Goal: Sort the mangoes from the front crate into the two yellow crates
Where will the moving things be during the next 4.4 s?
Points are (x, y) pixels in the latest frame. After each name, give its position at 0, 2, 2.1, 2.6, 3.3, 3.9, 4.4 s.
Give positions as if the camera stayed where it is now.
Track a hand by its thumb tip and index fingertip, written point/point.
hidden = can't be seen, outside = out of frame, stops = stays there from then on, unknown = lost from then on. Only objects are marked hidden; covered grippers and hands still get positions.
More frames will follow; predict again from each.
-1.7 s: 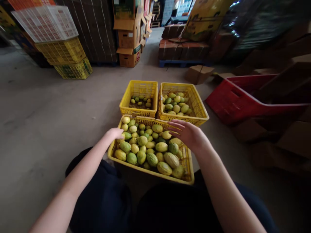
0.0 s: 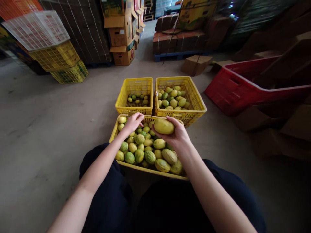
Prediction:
smooth yellow mango: (164, 126) (140, 131) (140, 132) (149, 121) (152, 119) (150, 122) (151, 122)
large speckled yellow-green mango: (139, 139) (133, 117) (131, 116) (135, 119) (137, 117) (133, 119) (134, 119)
left hand: (143, 116)/(145, 119) (124, 109)/(132, 107) (123, 107)/(131, 107) (126, 109)/(138, 108) (126, 110)/(136, 109) (124, 112)/(134, 106) (127, 112)/(132, 105)
right hand: (165, 117)/(166, 117) (141, 123)/(144, 123) (140, 124)/(139, 127) (146, 117)/(149, 115) (159, 111)/(153, 113) (155, 115)/(149, 113) (155, 115)/(150, 113)

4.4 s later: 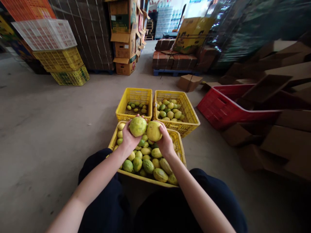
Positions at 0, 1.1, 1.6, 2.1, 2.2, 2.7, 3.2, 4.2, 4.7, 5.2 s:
smooth yellow mango: (155, 131) (166, 132) (155, 130) (144, 128) (142, 127) (146, 125) (146, 128) (145, 129) (145, 135) (144, 139)
large speckled yellow-green mango: (138, 126) (146, 130) (146, 134) (146, 135) (158, 131) (164, 127) (163, 132) (165, 132) (168, 138) (169, 141)
left hand: (132, 119)/(137, 113) (140, 122)/(147, 115) (142, 124)/(150, 119) (141, 125)/(145, 122) (138, 120)/(143, 119) (140, 119)/(146, 113) (140, 122)/(146, 115) (140, 122)/(142, 119) (141, 118)/(141, 127) (142, 118)/(139, 130)
right hand: (159, 125)/(154, 123) (173, 121)/(167, 121) (152, 130)/(149, 124) (138, 142)/(146, 126) (149, 136)/(158, 123) (173, 119)/(163, 119) (171, 123)/(165, 123) (171, 125)/(169, 121) (174, 124)/(170, 128) (173, 125)/(170, 132)

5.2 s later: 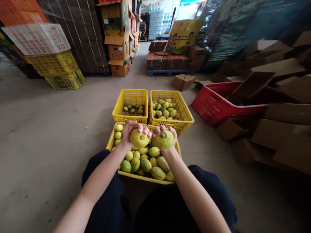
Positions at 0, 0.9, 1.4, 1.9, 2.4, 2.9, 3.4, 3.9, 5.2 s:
smooth yellow mango: (139, 138) (139, 126) (139, 128) (144, 130) (141, 128) (139, 126) (138, 132) hidden hidden
large speckled yellow-green mango: (163, 139) (159, 129) (154, 132) (159, 131) (157, 131) (155, 128) (156, 132) (170, 130) (168, 114)
left hand: (137, 118)/(134, 130) (133, 119)/(135, 120) (132, 121)/(136, 117) (137, 118)/(143, 116) (135, 120)/(141, 115) (134, 119)/(140, 112) (134, 126)/(138, 123) unknown
right hand: (166, 123)/(164, 130) (165, 123)/(161, 121) (161, 123)/(157, 122) (168, 123)/(161, 121) (167, 123)/(159, 118) (170, 123)/(160, 115) (162, 126)/(157, 122) (176, 125)/(171, 122) (176, 122)/(170, 121)

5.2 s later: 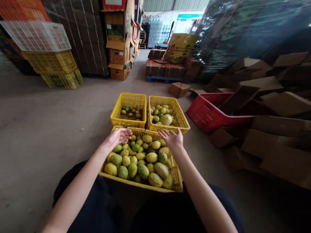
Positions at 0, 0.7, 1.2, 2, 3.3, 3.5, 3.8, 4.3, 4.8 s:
large ridged pale yellow mango: (152, 157) (152, 157) (148, 156) (169, 134) (161, 136) (155, 137) (154, 137) (153, 143) (154, 144)
small green mango: (136, 148) (136, 148) (136, 148) (136, 148) (134, 132) (136, 132) (140, 136) (135, 139) (136, 141)
left hand: (125, 129)/(130, 131) (130, 147)/(124, 150) unknown
right hand: (174, 129)/(169, 127) (158, 134)/(154, 131) (152, 161)/(146, 156) (177, 124)/(167, 123) (165, 124)/(160, 127) (158, 125)/(154, 128) (155, 128)/(153, 129) (155, 134)/(149, 132) (156, 137)/(149, 133)

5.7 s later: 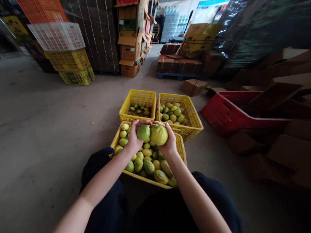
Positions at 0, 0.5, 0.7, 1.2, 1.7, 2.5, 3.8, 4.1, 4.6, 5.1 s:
large ridged pale yellow mango: (159, 135) (152, 133) (152, 134) (152, 132) (159, 125) (157, 129) (162, 130) (157, 133) (157, 136) (158, 133)
small green mango: (143, 133) (141, 130) (141, 130) (144, 126) (142, 122) (143, 125) (133, 123) (135, 126) (134, 126) (137, 127)
left hand: (139, 120)/(145, 123) (135, 125)/(138, 125) (136, 124)/(140, 126) (146, 123)/(142, 117) (146, 125)/(144, 116) (142, 127)/(148, 120) (130, 116)/(138, 116) (131, 118)/(137, 116) (131, 121)/(136, 117) (134, 122)/(140, 119)
right hand: (164, 123)/(156, 123) (157, 128)/(154, 126) (156, 127)/(154, 128) (154, 126)/(151, 128) (152, 130)/(162, 119) (150, 133)/(162, 124) (166, 121)/(161, 122) (161, 124)/(158, 125) (159, 128)/(157, 130) (162, 128)/(159, 126)

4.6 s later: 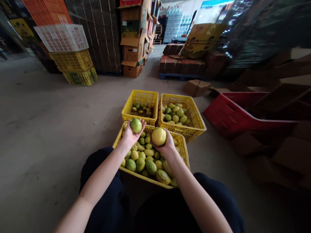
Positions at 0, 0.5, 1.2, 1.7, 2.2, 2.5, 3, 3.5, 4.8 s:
large ridged pale yellow mango: (159, 137) (161, 133) (160, 133) (160, 133) (161, 134) (162, 133) (161, 135) (159, 131) (158, 127)
small green mango: (136, 126) (139, 127) (140, 128) (140, 128) (141, 127) (139, 126) (140, 126) (140, 127) (144, 124)
left hand: (133, 120)/(138, 117) (137, 122)/(143, 119) (137, 120)/(143, 118) (138, 122)/(143, 119) (138, 122)/(142, 119) (136, 119)/(141, 120) (137, 122)/(143, 118) (136, 123)/(142, 121) (152, 130)/(147, 117)
right hand: (162, 128)/(160, 130) (164, 128)/(161, 126) (163, 127)/(161, 126) (163, 128)/(160, 126) (164, 129)/(161, 127) (164, 129)/(160, 127) (164, 129)/(159, 128) (163, 127)/(155, 125) (152, 129)/(158, 122)

